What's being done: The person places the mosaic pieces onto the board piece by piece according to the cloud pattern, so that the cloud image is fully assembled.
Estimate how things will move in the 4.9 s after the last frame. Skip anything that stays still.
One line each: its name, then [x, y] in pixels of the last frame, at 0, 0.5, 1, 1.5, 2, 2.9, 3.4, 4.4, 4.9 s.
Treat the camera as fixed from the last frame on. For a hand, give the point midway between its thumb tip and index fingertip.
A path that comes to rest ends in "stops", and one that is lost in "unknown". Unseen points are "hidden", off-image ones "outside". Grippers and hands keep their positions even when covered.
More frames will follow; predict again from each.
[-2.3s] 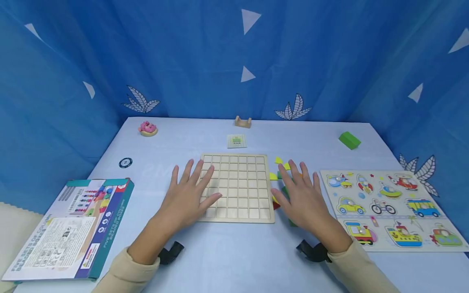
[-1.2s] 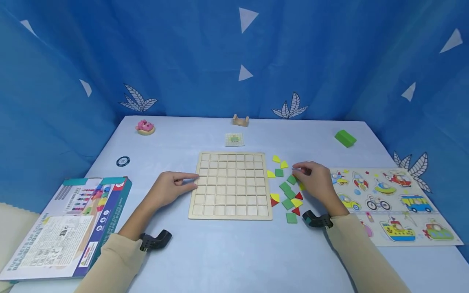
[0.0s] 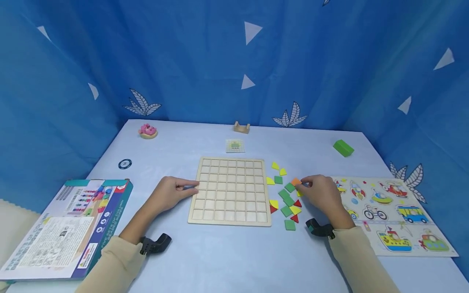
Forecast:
orange square mosaic tile: [296, 182] [294, 183] [293, 180] [268, 177] [241, 172] [232, 169] stops
right hand: [300, 186] [298, 187] [296, 183] [269, 180] [241, 175] [232, 171] [237, 166] [307, 195] [302, 197]

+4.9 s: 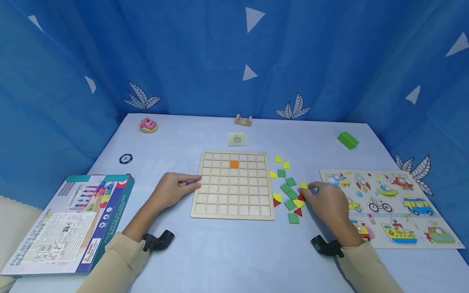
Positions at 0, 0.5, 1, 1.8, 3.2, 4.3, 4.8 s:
yellow quarter-circle mosaic tile: [304, 186] [303, 185] [296, 186] [269, 179] [246, 165] stops
right hand: [306, 191] [305, 190] [297, 192] [271, 182] [245, 163] [244, 167] [266, 155]

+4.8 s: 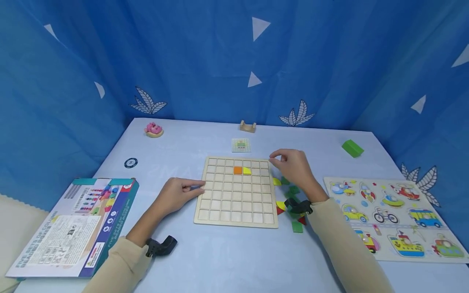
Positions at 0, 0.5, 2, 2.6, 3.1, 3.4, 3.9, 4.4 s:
yellow quarter-circle mosaic tile: [291, 172] [291, 172] [288, 170] [269, 176] [259, 179] stops
right hand: [269, 161] [296, 170] [289, 174] [269, 181] [258, 184] [257, 183] [255, 183] [270, 171]

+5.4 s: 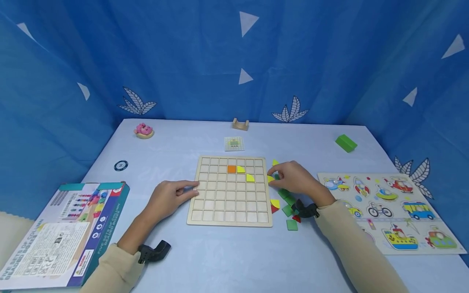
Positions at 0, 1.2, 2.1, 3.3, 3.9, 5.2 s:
yellow quarter-circle mosaic tile: [270, 179] [257, 185] [252, 186] stops
right hand: [269, 182] [255, 187] [253, 189] [271, 173] [282, 165] [275, 168]

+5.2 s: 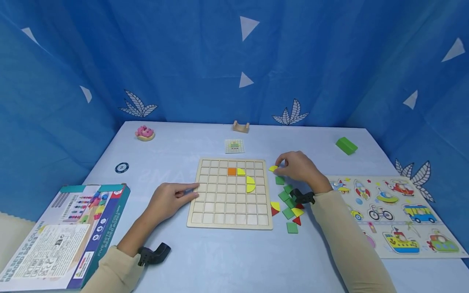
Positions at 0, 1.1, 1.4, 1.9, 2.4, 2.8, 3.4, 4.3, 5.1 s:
yellow quarter-circle mosaic tile: [273, 168] [230, 171] [220, 170] stops
yellow quarter-circle mosaic tile: [298, 212] [298, 212] [298, 212] [298, 212] [298, 212] [298, 212] [298, 212] [301, 207] [279, 201]
right hand: [276, 171] [231, 173] [221, 172] [223, 173] [240, 167] [272, 182] [300, 215] [304, 212] [281, 205]

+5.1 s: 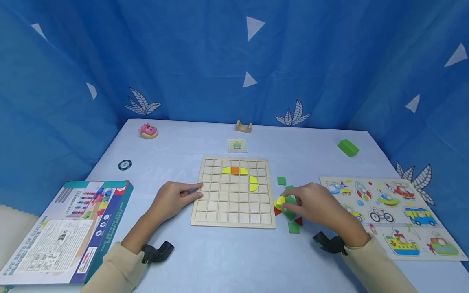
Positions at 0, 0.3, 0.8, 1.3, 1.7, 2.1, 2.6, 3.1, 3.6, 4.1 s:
yellow quarter-circle mosaic tile: [281, 200] [251, 193] [220, 177] stops
right hand: [283, 205] [252, 198] [221, 181] [217, 181] [215, 182] [223, 176] [272, 179] [285, 209] stops

